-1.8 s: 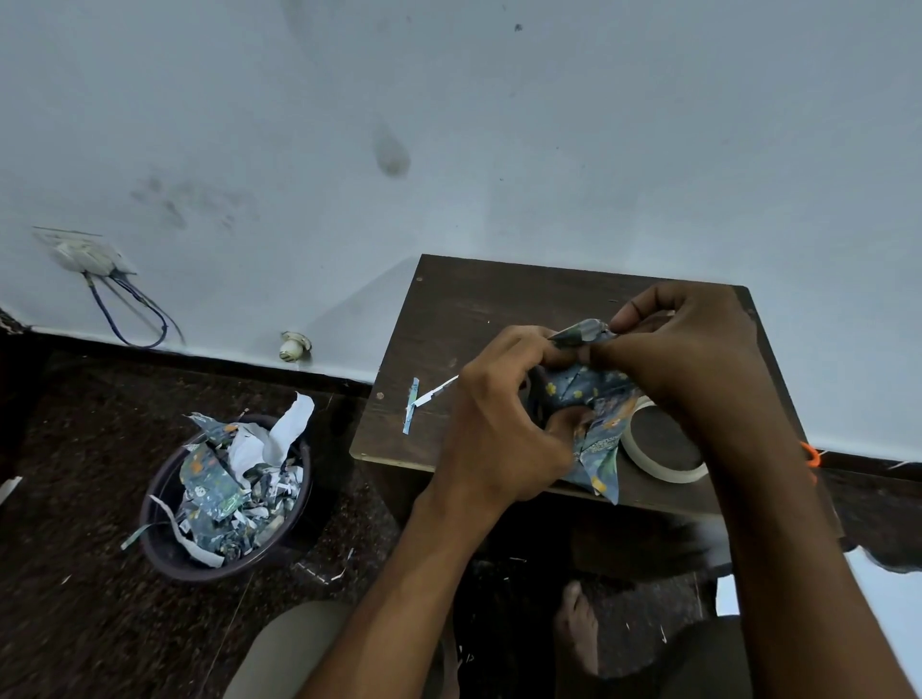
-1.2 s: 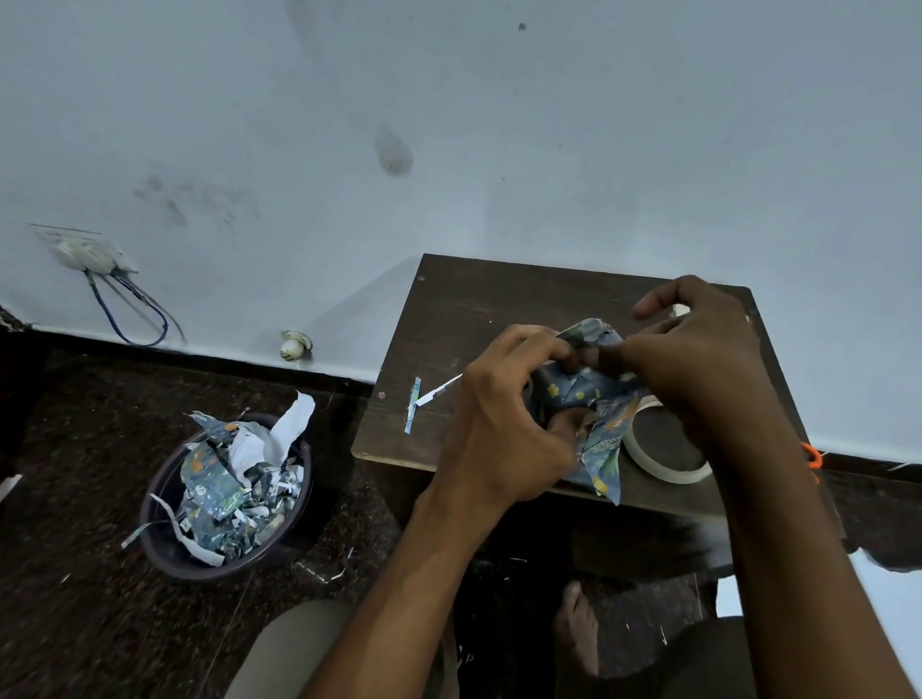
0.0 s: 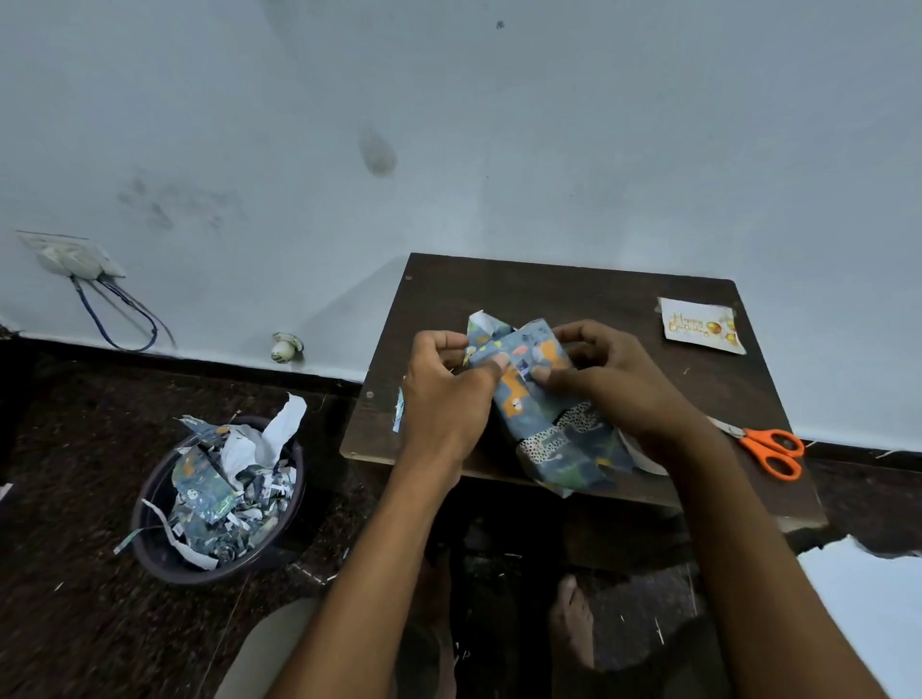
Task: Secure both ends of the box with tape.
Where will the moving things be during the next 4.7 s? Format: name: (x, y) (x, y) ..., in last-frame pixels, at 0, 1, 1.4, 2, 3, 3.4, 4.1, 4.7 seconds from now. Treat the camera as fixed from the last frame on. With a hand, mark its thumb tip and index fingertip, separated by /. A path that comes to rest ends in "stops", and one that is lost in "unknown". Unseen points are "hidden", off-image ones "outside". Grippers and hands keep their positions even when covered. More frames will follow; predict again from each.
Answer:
box wrapped in blue patterned paper: (547, 411) (527, 407) stops
roll of clear tape: (644, 458) (697, 416) (692, 423) (697, 425) (775, 440) (778, 459) (791, 476) (770, 496)
left hand: (499, 353)/(469, 339) (690, 464)/(722, 434) (670, 478)/(683, 457) (668, 476)/(677, 468) (691, 397)/(721, 407) (700, 404)/(729, 420) (700, 394)/(734, 418) (673, 405)/(722, 433)
right hand: (530, 374)/(538, 347) (753, 433)/(745, 410) (707, 468)/(709, 432) (718, 455)/(705, 443) (740, 426)/(750, 413) (750, 434)/(753, 441) (775, 430)/(775, 442) (799, 409)/(779, 401)

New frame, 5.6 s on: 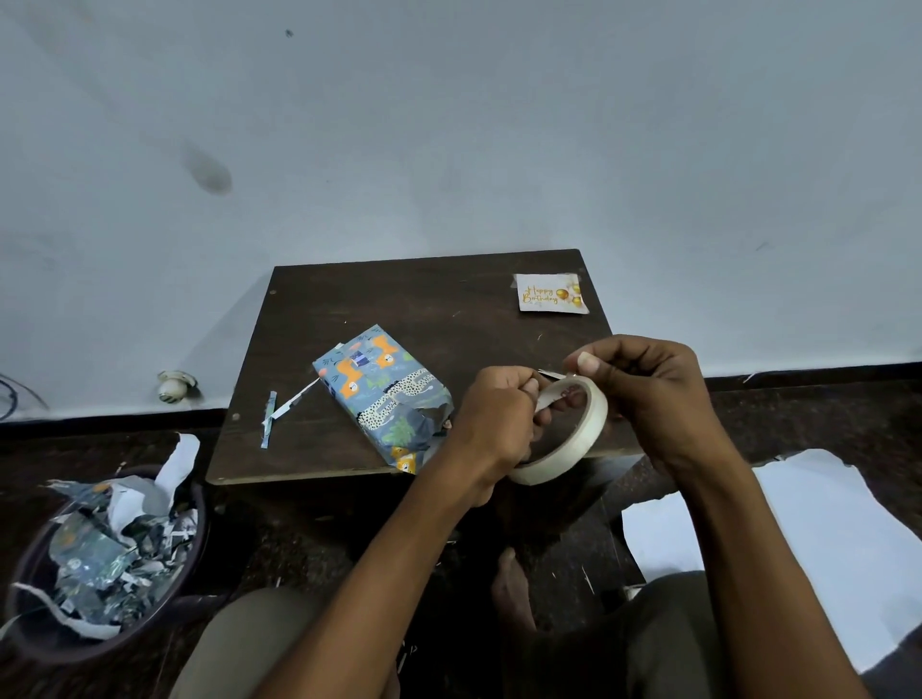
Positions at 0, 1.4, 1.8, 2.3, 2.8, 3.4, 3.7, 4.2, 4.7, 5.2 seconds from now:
box wrapped in blue patterned paper: (383, 396) (383, 396) (383, 396) (391, 414) (412, 406) (408, 413) (410, 421) (411, 425) (411, 429) (411, 433)
roll of clear tape: (558, 429) (266, 409) (287, 394) (272, 379) (291, 362) (360, 317) (354, 313) (338, 326) (320, 340) (320, 340)
left hand: (529, 381)/(563, 406) (237, 338)/(252, 352) (226, 349)/(241, 354) (363, 358)/(350, 369) (390, 382)/(344, 329) (402, 410)/(390, 335) (401, 419)/(396, 347) (402, 422)/(394, 350) (405, 421)/(393, 347) (406, 421)/(391, 337)
right hand: (578, 358)/(573, 361) (351, 304)/(347, 307) (345, 310)/(339, 312) (334, 311)/(327, 311) (358, 271)/(352, 267) (377, 242)/(369, 237) (384, 263)/(381, 252) (378, 307)/(381, 302) (385, 327)/(385, 319) (390, 340)/(385, 332)

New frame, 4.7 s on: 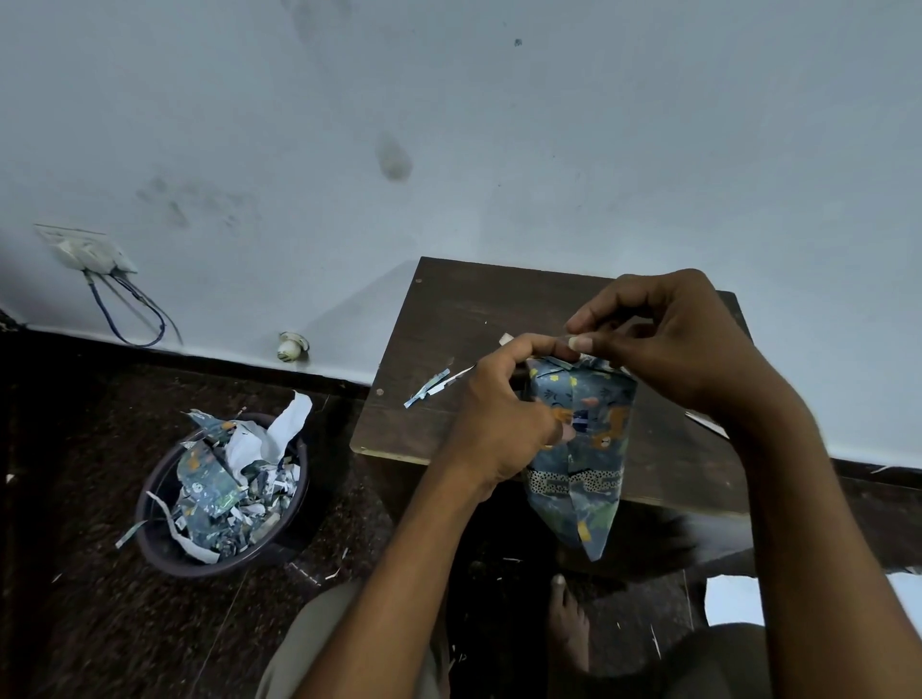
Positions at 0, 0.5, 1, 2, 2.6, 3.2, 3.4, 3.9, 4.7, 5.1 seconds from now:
left hand: (572, 437)/(579, 361) (574, 438)/(577, 351) (570, 437)/(535, 360) (580, 458)/(569, 380) (585, 446)/(572, 373) (582, 436)/(569, 366) (582, 446)/(572, 371) (564, 459)/(577, 386) (550, 452)/(570, 388) (520, 444)/(564, 391)
right hand: (575, 340)/(578, 332) (578, 354)/(579, 345) (582, 362)/(581, 355) (598, 316)/(593, 312) (592, 368)/(586, 361) (608, 403)/(576, 371) (612, 426)/(575, 383) (647, 388)/(649, 356) (624, 418)/(640, 453) (634, 426)/(599, 360)

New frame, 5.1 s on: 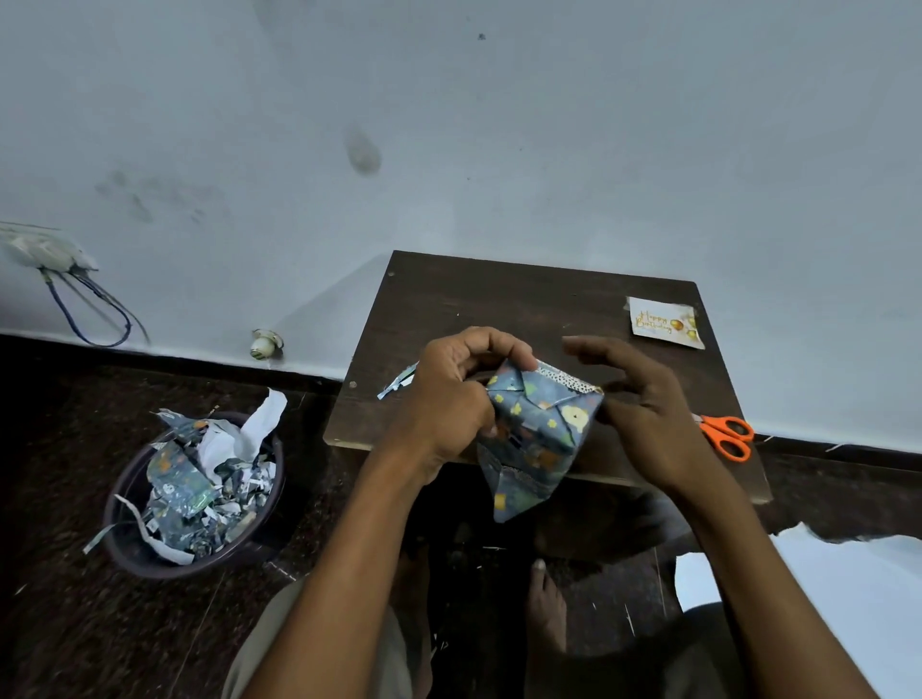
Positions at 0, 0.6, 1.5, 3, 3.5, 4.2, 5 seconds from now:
box wrapped in blue patterned paper: (536, 429) (562, 394) (510, 398) (499, 407) stops
roll of clear tape: hidden hidden (640, 359) (581, 384) stops
orange-handled scissors: (719, 432) (719, 432) (719, 432) (719, 432) (712, 419) (649, 416) (583, 432)
left hand: (489, 429)/(529, 375) (592, 417)/(549, 358) (493, 390)/(530, 353) (483, 373)/(531, 332) stops
right hand: (598, 409)/(564, 347) (591, 366)/(573, 369) (676, 317)/(651, 344) (688, 391)/(677, 367) (718, 434)/(714, 414) (631, 442)/(649, 426) (579, 452)/(543, 442)

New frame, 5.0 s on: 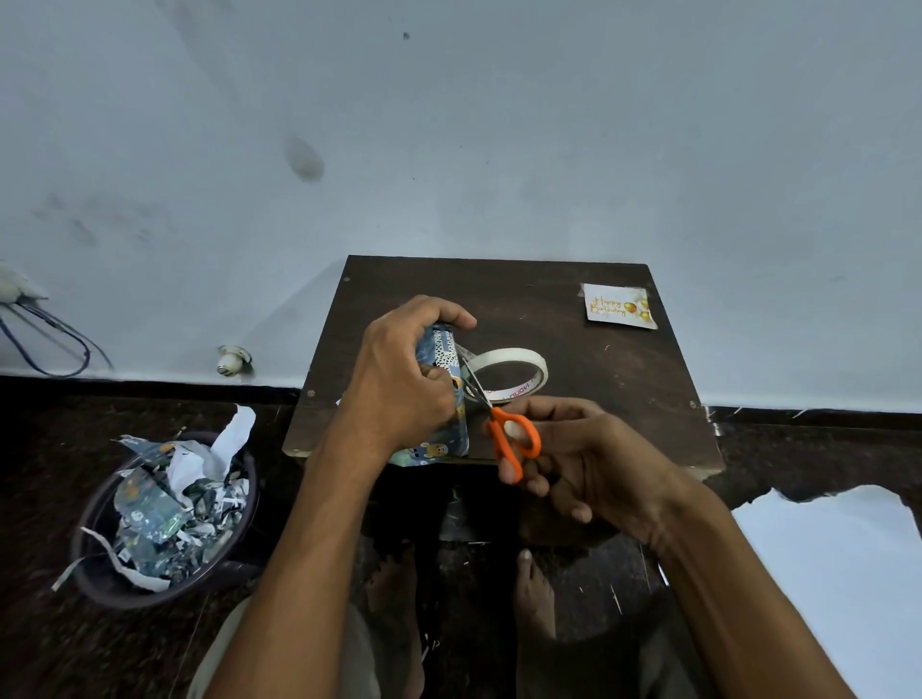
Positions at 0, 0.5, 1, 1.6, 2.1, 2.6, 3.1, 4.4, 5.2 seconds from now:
box wrapped in blue patterned paper: (445, 401) (446, 402) (446, 400) (446, 399) (445, 397) (449, 407) (447, 410) (427, 379) (444, 356)
roll of clear tape: (504, 375) (504, 375) (504, 375) (504, 375) (504, 375) (504, 375) (504, 375) (533, 388) (527, 397)
orange-handled scissors: (500, 421) (488, 401) (510, 412) (486, 398) (483, 403) (518, 384) (621, 369) (608, 397) (608, 397)
left hand: (425, 368)/(470, 324) (428, 373)/(471, 326) (427, 371)/(467, 330) (423, 371)/(458, 341) (420, 371)/(459, 348) (438, 373)/(463, 365) (440, 375)/(464, 370) (437, 338)/(390, 292) (358, 284)/(358, 338)
right hand: (515, 441)/(488, 434) (492, 415)/(475, 411) (534, 431)/(491, 432) (491, 404)/(471, 409) (477, 430)/(470, 422) (511, 404)/(494, 391) (619, 378)/(618, 374) (550, 372)/(553, 374) (507, 348)/(490, 320)

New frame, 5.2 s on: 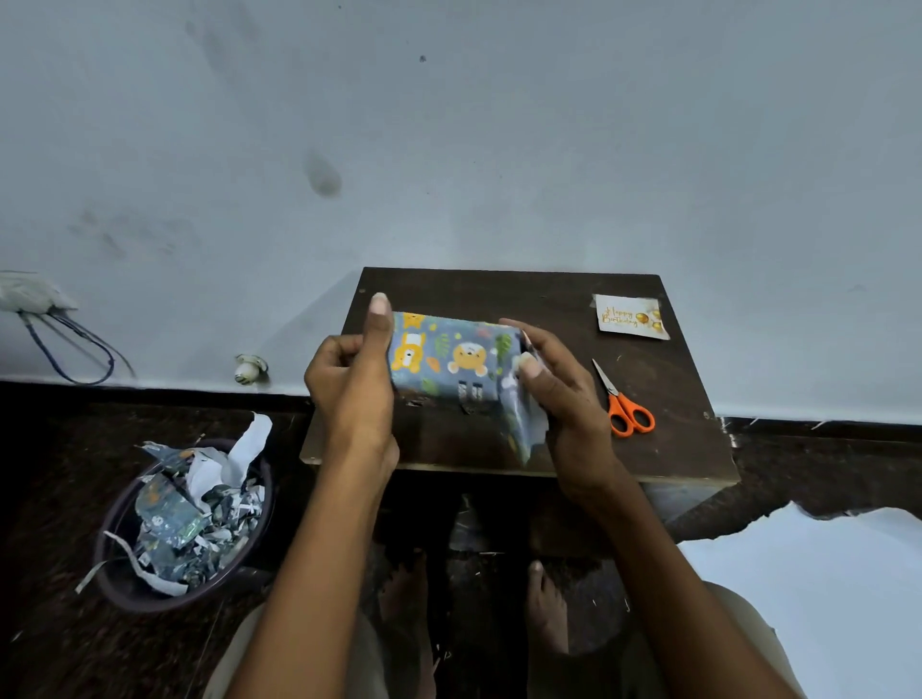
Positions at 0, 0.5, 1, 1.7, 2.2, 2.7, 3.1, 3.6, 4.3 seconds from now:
box wrapped in blue patterned paper: (458, 366) (437, 366) (482, 365) (473, 393) (474, 398) (473, 399) (473, 393) (476, 393) (476, 402)
left hand: (376, 297)/(375, 348) (367, 344)/(410, 363) (445, 402)/(454, 323) (477, 388)/(439, 355) (469, 380)/(463, 344) (464, 361)/(459, 358) (481, 366)/(456, 361) (486, 402)/(459, 362) (468, 377)/(459, 371)
right hand: (520, 359)/(503, 332) (454, 424)/(495, 320) (486, 389)/(534, 320) (471, 385)/(483, 354) (491, 357)/(486, 349) (470, 381)/(497, 369) (464, 402)/(490, 364) (486, 375)/(484, 355) (484, 377)/(515, 346)

